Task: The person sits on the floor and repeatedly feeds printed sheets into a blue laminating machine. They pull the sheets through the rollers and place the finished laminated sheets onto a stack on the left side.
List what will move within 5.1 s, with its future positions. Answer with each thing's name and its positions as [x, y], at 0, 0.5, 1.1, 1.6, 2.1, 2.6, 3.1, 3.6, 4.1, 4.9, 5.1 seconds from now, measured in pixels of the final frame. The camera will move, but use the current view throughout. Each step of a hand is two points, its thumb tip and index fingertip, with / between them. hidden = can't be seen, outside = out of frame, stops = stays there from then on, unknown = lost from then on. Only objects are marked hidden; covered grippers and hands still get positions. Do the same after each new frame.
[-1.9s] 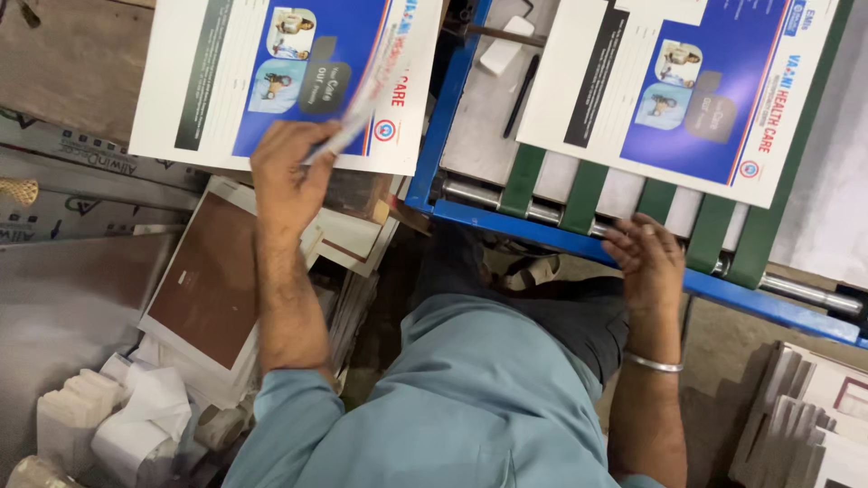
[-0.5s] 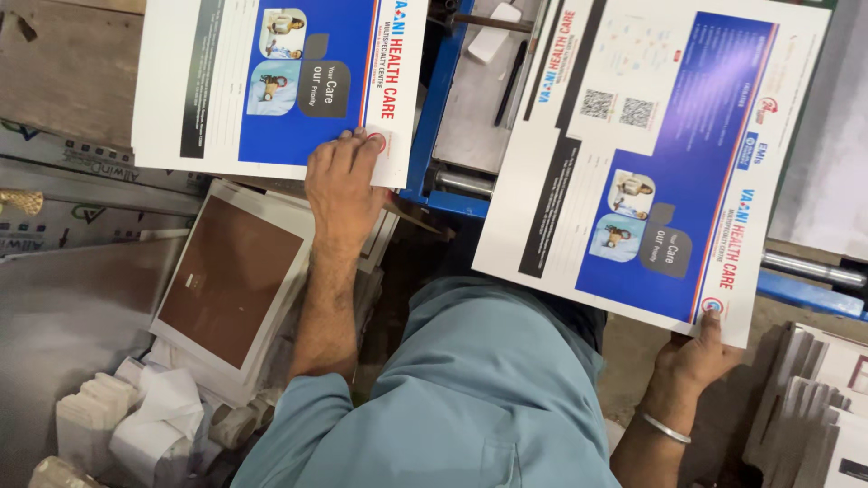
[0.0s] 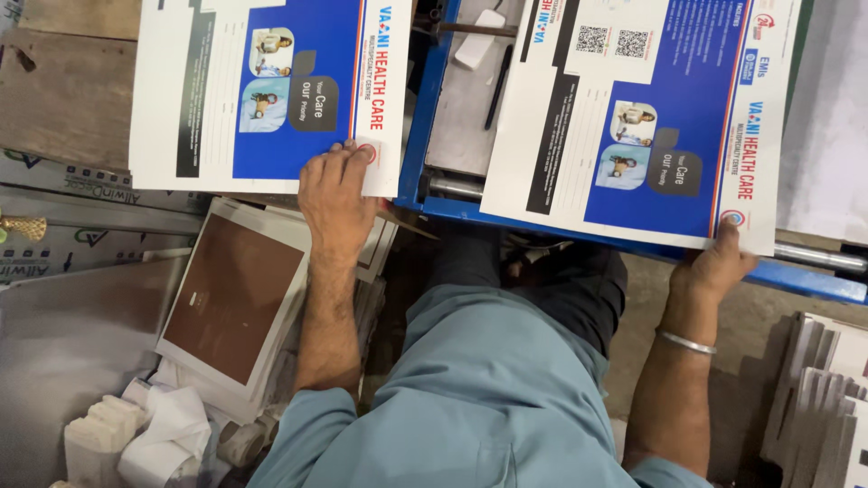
blue and white printed sheet: [648, 81] [665, 35] [665, 35] [665, 35] [665, 35] hidden hidden hidden hidden hidden hidden
blue and white printed sheet: [271, 70] [271, 70] [271, 70] [284, 50] [515, 85] [648, 126] [655, 45] outside outside outside hidden
blue and white printed sheet: hidden hidden hidden hidden [259, 52] [259, 52] [259, 52] [278, 64] [537, 91] [634, 144] [635, 121]
left hand: [370, 180]/[369, 149] [377, 193]/[373, 152] [362, 164]/[359, 129] [352, 165]/[352, 130] [494, 254]/[483, 198] [370, 189]/[365, 157] [369, 193]/[364, 167] [386, 188]/[386, 154] [419, 218]/[394, 170] [374, 197]/[359, 156] [370, 191]/[353, 151]
right hand: [730, 217]/[743, 200] [678, 233]/[666, 224] [593, 229]/[581, 219] [571, 236]/[558, 226] [624, 207]/[636, 187] [708, 253]/[728, 238] [708, 169]/[702, 162] [594, 212]/[577, 198] [676, 201]/[686, 182] [713, 288]/[723, 273] [720, 261]/[731, 247]

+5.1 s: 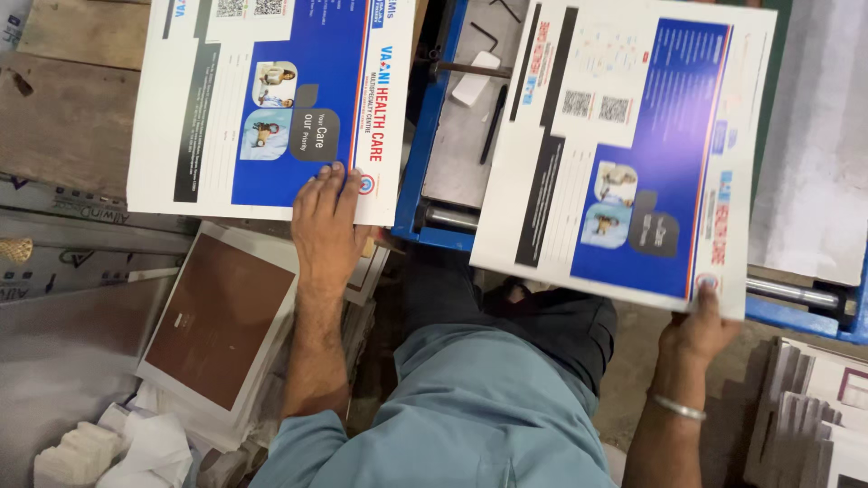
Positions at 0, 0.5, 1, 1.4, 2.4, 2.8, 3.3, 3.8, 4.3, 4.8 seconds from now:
blue and white printed sheet: [627, 149] [636, 82] [678, 54] [678, 54] [678, 54] hidden hidden hidden hidden hidden
blue and white printed sheet: [274, 75] [274, 75] [320, 88] [504, 104] [625, 159] [631, 109] [630, 55] stops
blue and white printed sheet: hidden hidden hidden [255, 76] [255, 76] [255, 76] [239, 94] [401, 104] [659, 120] [631, 175]
left hand: [370, 210]/[355, 172] [367, 211]/[356, 179] [398, 225]/[405, 181] [431, 238]/[408, 187] [365, 213]/[358, 181] [365, 216]/[359, 181] [331, 198]/[335, 168] [502, 281]/[493, 226] [368, 202]/[360, 167] [361, 205]/[359, 171]
right hand: [707, 281]/[717, 268] [699, 215]/[692, 208] [548, 246]/[535, 227] [628, 216]/[638, 195] [694, 297]/[709, 283] [706, 228]/[721, 221] [643, 232]/[633, 224] [548, 219]/[554, 193] [740, 252]/[757, 235] [697, 317]/[715, 300]

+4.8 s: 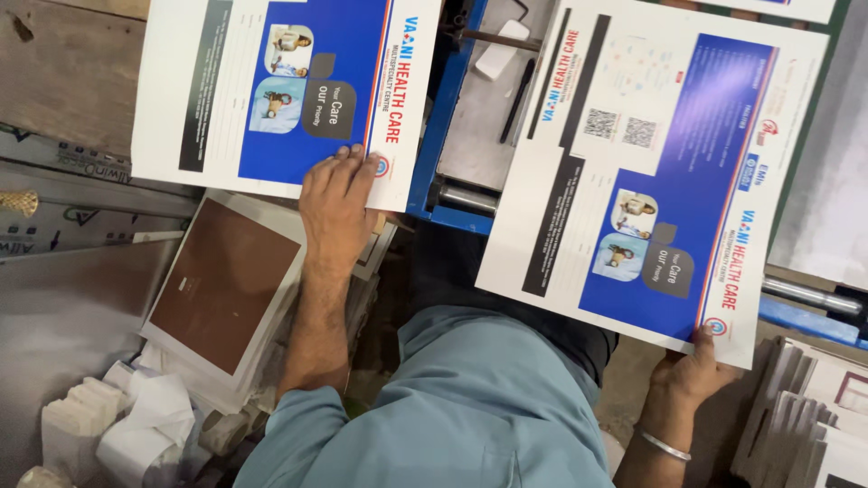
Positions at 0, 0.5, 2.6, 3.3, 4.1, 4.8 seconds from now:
blue and white printed sheet: [654, 174] [671, 108] [734, 6] hidden hidden hidden
blue and white printed sheet: [287, 65] [287, 65] [674, 186] [697, 103] [831, 70] [831, 70]
blue and white printed sheet: hidden hidden [264, 61] [274, 54] [260, 56] [571, 111]
left hand: [373, 190]/[374, 154] [374, 187]/[374, 161] [423, 31]/outside [369, 209]/[361, 171] [312, 191]/[317, 157] [416, 220]/[384, 164]
right hand: [707, 323]/[727, 307] [728, 244]/[737, 231] [710, 343]/[732, 331] [736, 228]/[745, 219] [617, 242]/[611, 227] [697, 240]/[708, 223]

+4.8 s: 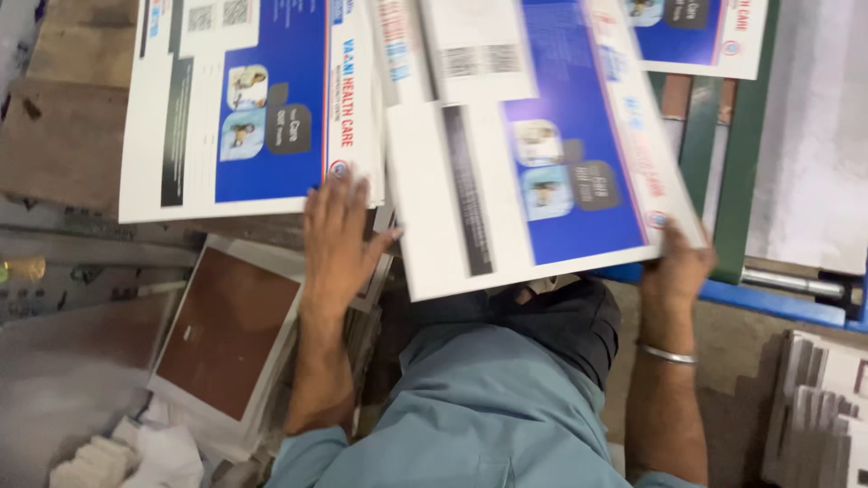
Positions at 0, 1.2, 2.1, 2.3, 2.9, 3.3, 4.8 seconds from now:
blue and white printed sheet: [529, 115] [623, 87] [630, 51] [630, 51] hidden hidden hidden
blue and white printed sheet: [251, 79] [251, 79] [354, 116] [422, 109] [625, 129] [624, 143] [662, 46]
blue and white printed sheet: hidden hidden [169, 133] [169, 133] [169, 133] [169, 133] [420, 114]
left hand: [396, 230]/[360, 181] [350, 220]/[343, 195] [487, 271]/[482, 223] [463, 267]/[446, 215] [356, 218]/[348, 190] [355, 217]/[349, 191] [461, 266]/[445, 220]
right hand: [669, 222]/[678, 205] [718, 196]/[718, 186] [497, 244]/[483, 230] [572, 212]/[577, 190] [718, 256]/[737, 235] [707, 274]/[726, 253] [591, 214]/[587, 205]

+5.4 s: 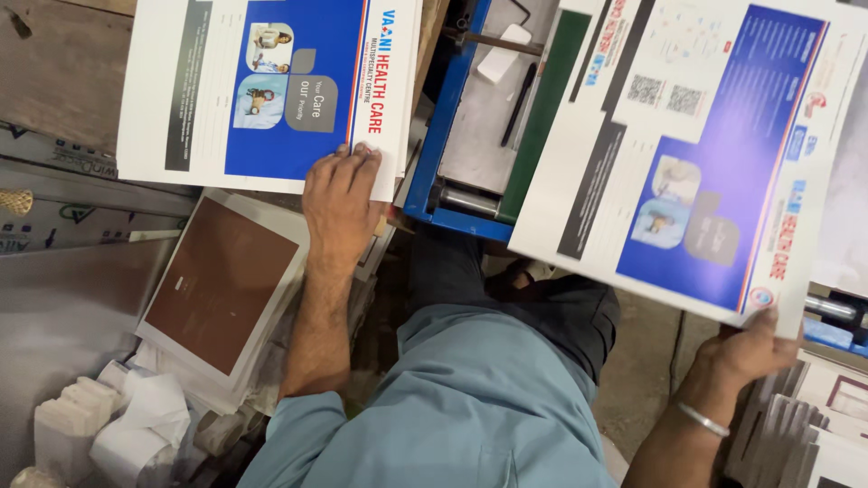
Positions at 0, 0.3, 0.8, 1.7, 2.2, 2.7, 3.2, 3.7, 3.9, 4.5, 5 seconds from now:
blue and white printed sheet: [685, 146] [661, 176] [683, 99] [686, 59] [686, 59] hidden hidden hidden hidden hidden hidden
blue and white printed sheet: [269, 61] [269, 61] [269, 61] [369, 77] [605, 97] [664, 159] [672, 118] [649, 76] [649, 76] hidden hidden
blue and white printed sheet: hidden hidden hidden [273, 64] [273, 64] [273, 64] [273, 64] [263, 95] [270, 108] [545, 94] [657, 147]
left hand: [382, 191]/[376, 153] [382, 187]/[380, 151] [379, 193]/[382, 152] [471, 218]/[481, 179] [403, 202]/[383, 152] [380, 195]/[378, 153] [368, 192]/[375, 157] [354, 189]/[358, 148] [373, 159]/[366, 119] [419, 186]/[384, 128] [371, 142]/[356, 106]
right hand: [775, 307]/[776, 289] [727, 339]/[734, 323] [769, 236]/[773, 221] [560, 242]/[543, 220] [730, 235]/[751, 222] [736, 313]/[745, 298] [747, 256]/[761, 241] [673, 239]/[659, 229] [613, 229]/[598, 210] [708, 224]/[721, 194] [782, 306]/[798, 286]

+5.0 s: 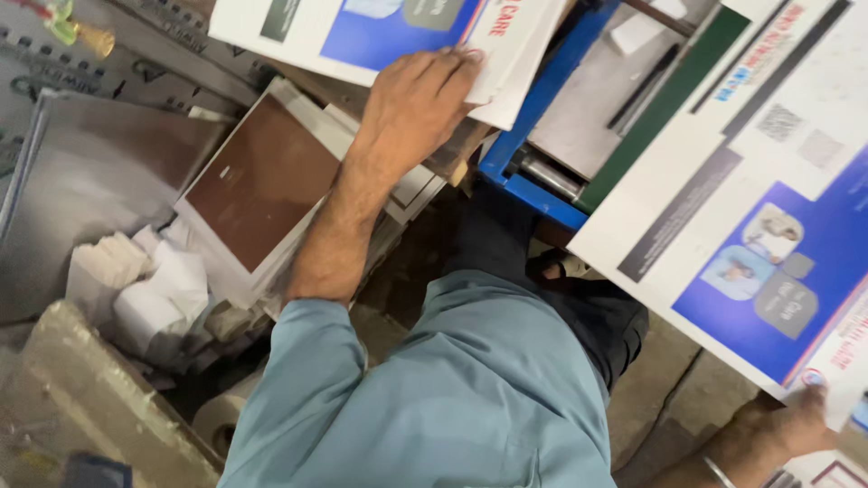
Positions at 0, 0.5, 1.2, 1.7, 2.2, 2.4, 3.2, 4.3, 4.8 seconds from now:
blue and white printed sheet: [773, 190] [778, 181] outside outside outside outside hidden hidden hidden
blue and white printed sheet: [387, 30] [387, 30] [387, 30] outside [611, 80] [756, 124] [782, 189] outside outside
blue and white printed sheet: hidden hidden hidden hidden outside outside outside [563, 47] [739, 118]
left hand: [468, 102]/[469, 59] [465, 155]/[479, 110] [459, 158]/[475, 113] [419, 102]/[436, 66] [548, 238]/[558, 180] [476, 160]/[480, 105] [459, 153]/[476, 120] [562, 235]/[583, 192] [479, 147]/[469, 87]
right hand: [816, 384]/[838, 369] [773, 363]/[793, 351] [786, 295]/[768, 282] [687, 265]/[673, 246] [681, 247]/[703, 223] [802, 295]/[827, 284] [771, 354]/[800, 345] [598, 255]/[580, 232] [794, 292]/[818, 278]

